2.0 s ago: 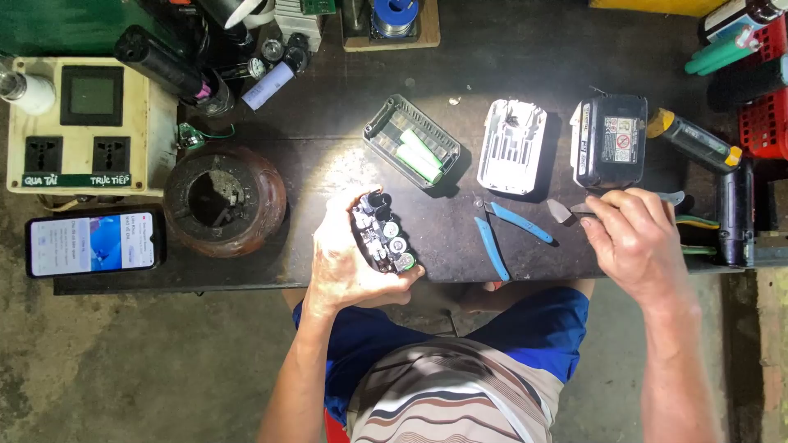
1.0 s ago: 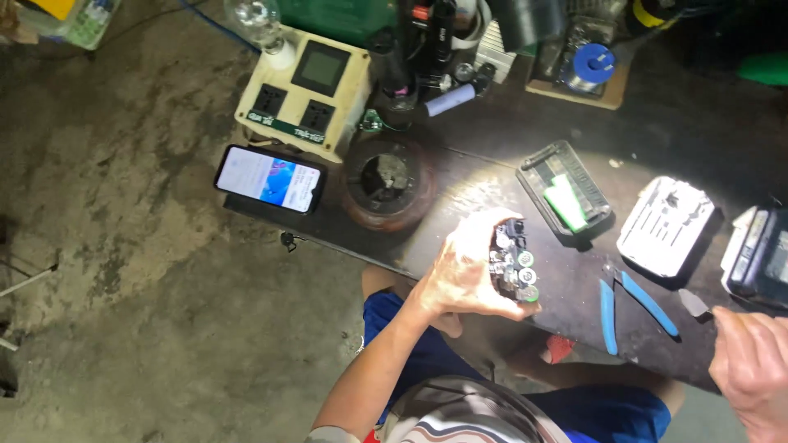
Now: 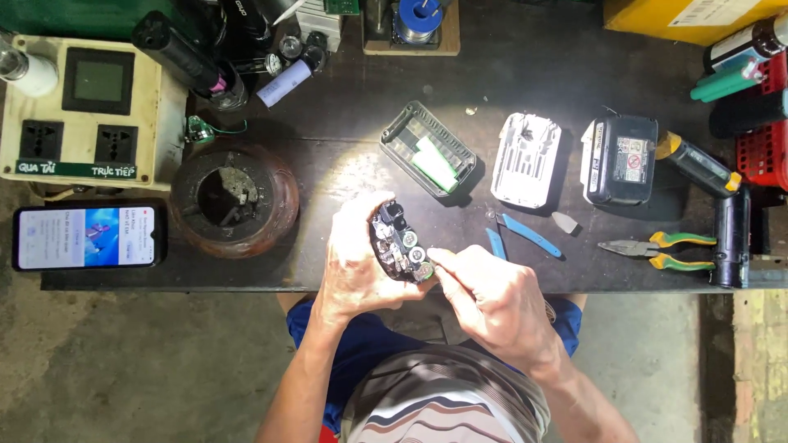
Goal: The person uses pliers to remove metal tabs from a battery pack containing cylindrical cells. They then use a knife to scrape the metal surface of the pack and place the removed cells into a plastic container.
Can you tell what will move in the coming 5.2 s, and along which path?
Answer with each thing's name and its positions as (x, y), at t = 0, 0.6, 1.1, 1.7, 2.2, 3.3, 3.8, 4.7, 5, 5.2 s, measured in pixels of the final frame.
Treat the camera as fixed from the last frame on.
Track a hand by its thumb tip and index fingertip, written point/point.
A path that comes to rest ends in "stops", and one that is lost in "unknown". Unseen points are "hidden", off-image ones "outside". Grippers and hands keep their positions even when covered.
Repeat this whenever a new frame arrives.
right hand: (442, 274)/(430, 252) (440, 262)/(433, 263) (440, 256)/(434, 261) (437, 257)/(436, 263) (438, 260)/(435, 267) (437, 279)/(437, 257) (434, 272)/(437, 272) (434, 272)/(433, 269) (423, 265)/(430, 269) (426, 264)/(429, 272)

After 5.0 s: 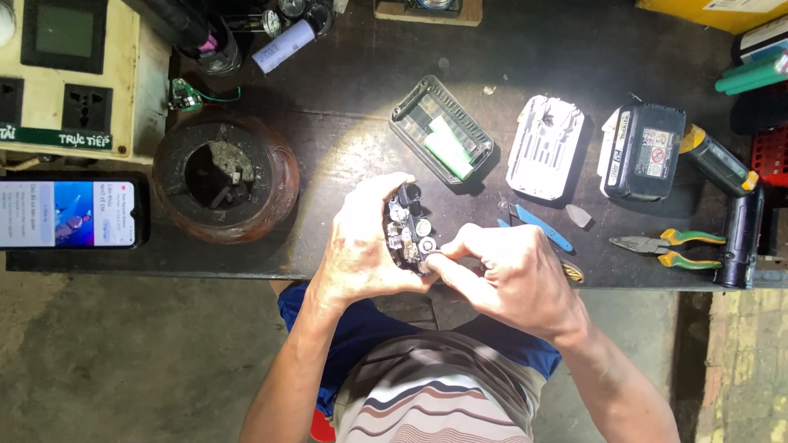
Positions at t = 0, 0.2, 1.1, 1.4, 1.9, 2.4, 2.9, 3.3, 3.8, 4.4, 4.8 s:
silver folding knife: (438, 252) (439, 252) (559, 242) (556, 227) (446, 255) (444, 256) (530, 230) (589, 213) (624, 260) stops
left hand: (434, 274)/(410, 178) (433, 276)/(410, 177) (434, 276)/(411, 177) (430, 278)/(409, 177) (440, 274)/(406, 179) (443, 275)/(403, 183) (446, 268)/(402, 184) (448, 268)/(396, 185) (440, 271)/(388, 182) (447, 260)/(389, 189) (449, 261)/(386, 187)
right hand: (437, 258)/(444, 262) (439, 256)/(442, 265) (449, 265)/(452, 267) (440, 269)/(451, 270) (461, 270)/(462, 276) (458, 267)/(448, 272) (565, 241)/(555, 237) (608, 226)/(603, 219) (673, 282)/(676, 242) (704, 276)/(698, 246) (697, 281)/(706, 274)

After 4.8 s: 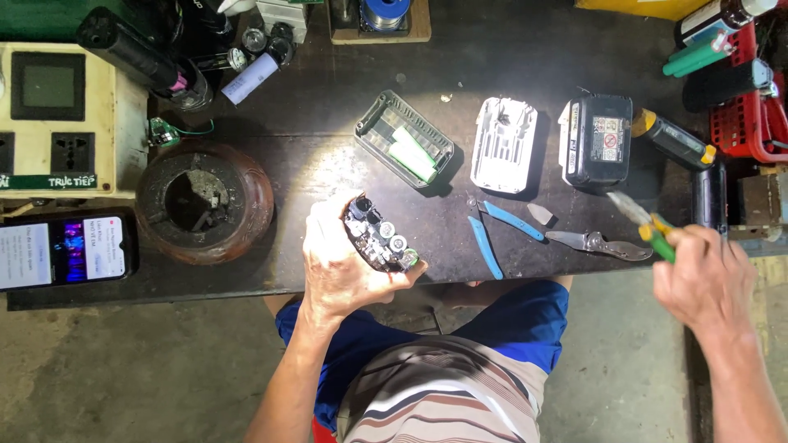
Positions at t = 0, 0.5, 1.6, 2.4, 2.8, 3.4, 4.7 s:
green and yellow long-nose pliers: (653, 226) (514, 329) (473, 311) (472, 307) stops
left hand: (424, 260)/(354, 196) (423, 260)/(350, 200) (425, 268)/(355, 202) (421, 278)/(359, 204) (426, 271)/(358, 200) (423, 261)/(361, 191) (426, 262)/(363, 190)
right hand: (676, 258)/(684, 250) (504, 354)/(495, 335) (464, 331)/(471, 322) (465, 330)/(476, 311) (465, 334)/(477, 313) (467, 326)/(475, 323) (467, 327)/(484, 339)

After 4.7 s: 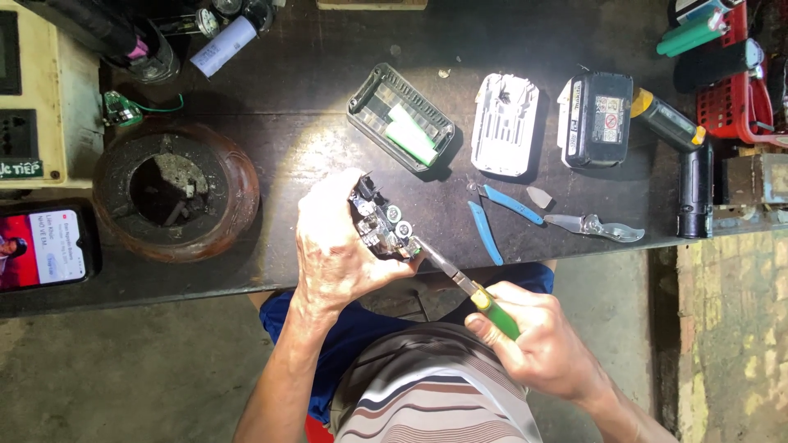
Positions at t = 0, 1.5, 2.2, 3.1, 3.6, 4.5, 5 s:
silver folding knife: (593, 226) (593, 226) (593, 226) (593, 226) (593, 226) (613, 232) (470, 289)
green and yellow long-nose pliers: (475, 293) (474, 291) (486, 285) (509, 278) (633, 223) (623, 191) (623, 191)
left hand: (425, 250)/(357, 175) (422, 250)/(360, 173) (417, 259)/(369, 176) (413, 258)/(370, 175) (418, 266)/(371, 170) (414, 256)/(367, 174) (415, 256)/(368, 174)
right hand: (472, 317)/(488, 328) (470, 314)/(480, 319) (484, 315)/(496, 308) (509, 309)/(507, 293) (609, 235)/(636, 233) (613, 245)/(628, 233) (485, 301)/(471, 281)

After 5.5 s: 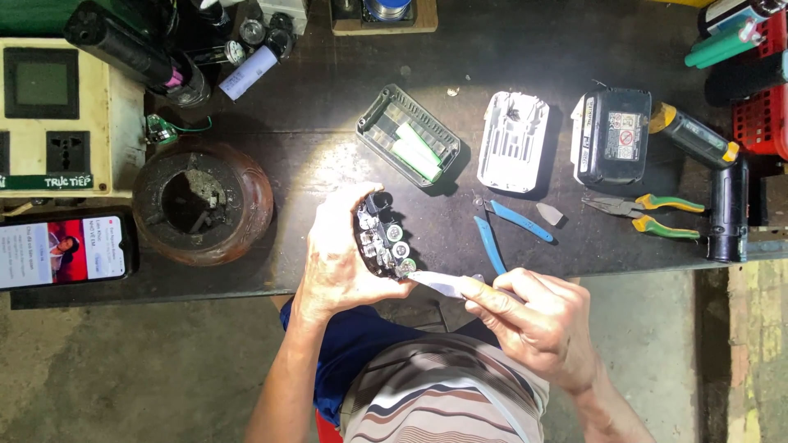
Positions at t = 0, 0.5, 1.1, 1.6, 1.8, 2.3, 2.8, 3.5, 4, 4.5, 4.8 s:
open battery pack with cylindrical cells: (383, 237) (385, 239) (386, 238) (385, 238) (385, 237) (391, 238) (384, 249) (389, 256) (396, 260) stops
silver folding knife: (458, 288) (457, 284) (454, 282) (455, 282) (473, 290) (615, 233) (609, 228) stops
green and yellow long-nose pliers: (639, 212) (639, 212) (639, 212) (639, 212) (639, 212) (639, 212) (642, 213) (651, 228) (508, 357) (472, 340) (470, 336)
left hand: (412, 273)/(373, 190) (411, 280)/(379, 193) (413, 274)/(380, 192) (407, 275)/(381, 192) (414, 287)/(383, 187) (420, 278)/(388, 182) (400, 289)/(388, 190) (410, 280)/(402, 211) (409, 290)/(403, 206) (407, 292)/(406, 213) (407, 295)/(406, 213)
right hand: (471, 300)/(461, 284) (470, 292)/(457, 278) (470, 290)/(460, 274) (471, 290)/(461, 274) (482, 299)/(480, 279) (608, 240)/(611, 228) (653, 229)/(652, 207) (682, 232)/(671, 212) (516, 385)/(499, 369) (475, 357)/(470, 365) (472, 350)/(469, 360)

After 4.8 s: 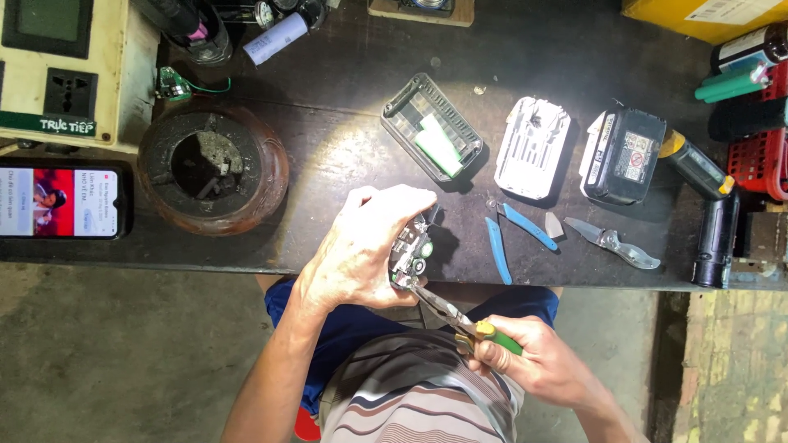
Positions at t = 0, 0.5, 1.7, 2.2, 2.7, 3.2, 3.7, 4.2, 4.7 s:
left hand: (416, 285)/(429, 202) (416, 286)/(430, 202) (421, 281)/(429, 202) (422, 280)/(429, 202) (421, 274)/(429, 202) (423, 276)/(431, 203) (424, 272)/(431, 203) stops
right hand: (476, 346)/(468, 356) (479, 341)/(460, 345) (460, 351)/(466, 332) (469, 342)/(467, 355) (464, 347)/(476, 346) (463, 347)/(470, 368) (464, 350)/(487, 356) (465, 357)/(482, 364) (468, 348)/(483, 364)

